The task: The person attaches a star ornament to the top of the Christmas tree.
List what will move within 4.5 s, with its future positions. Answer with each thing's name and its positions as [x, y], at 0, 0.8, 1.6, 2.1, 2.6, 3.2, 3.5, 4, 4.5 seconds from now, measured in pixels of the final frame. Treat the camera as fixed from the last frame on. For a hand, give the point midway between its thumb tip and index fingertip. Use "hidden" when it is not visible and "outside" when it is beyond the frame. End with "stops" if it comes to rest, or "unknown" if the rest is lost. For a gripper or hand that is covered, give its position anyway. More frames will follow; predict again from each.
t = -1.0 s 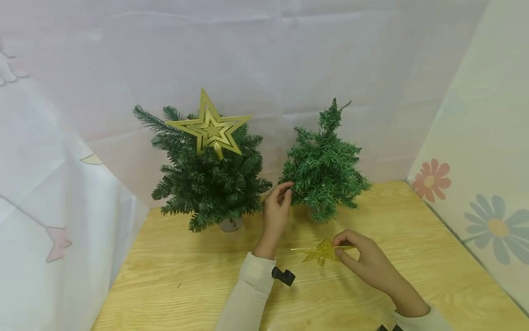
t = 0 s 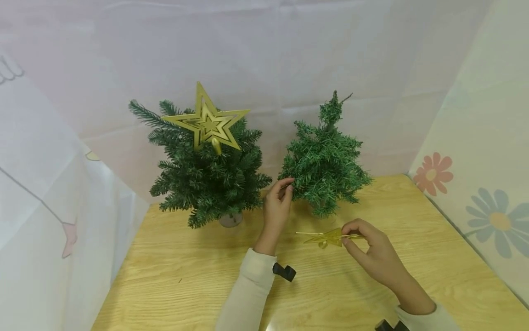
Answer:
gold star tree topper: [329, 237] [335, 229] [336, 229] [339, 226] [339, 213] [339, 202] [340, 195] [341, 192] [339, 178]
right hand: [335, 238] [342, 232] [344, 233] [346, 230] [348, 218] [350, 206] [351, 200] [352, 196] [352, 182]

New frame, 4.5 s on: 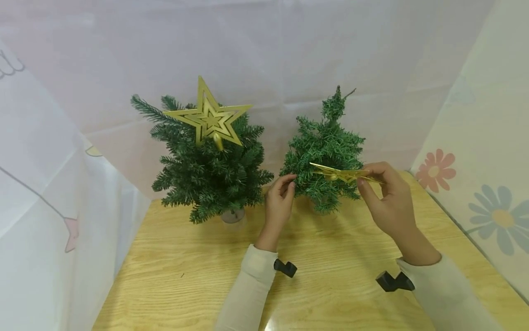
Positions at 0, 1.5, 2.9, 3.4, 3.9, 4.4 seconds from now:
gold star tree topper: [341, 175] [340, 150] [351, 118] [355, 103] [358, 78] [354, 72]
right hand: [354, 179] [352, 154] [365, 120] [371, 105] [374, 80] [367, 71]

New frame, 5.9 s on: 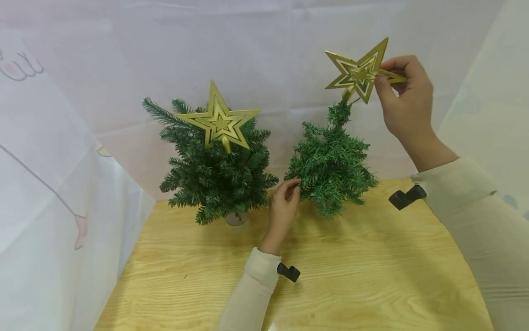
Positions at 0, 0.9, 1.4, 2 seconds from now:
right hand: [372, 71] [368, 65] [363, 64] unknown

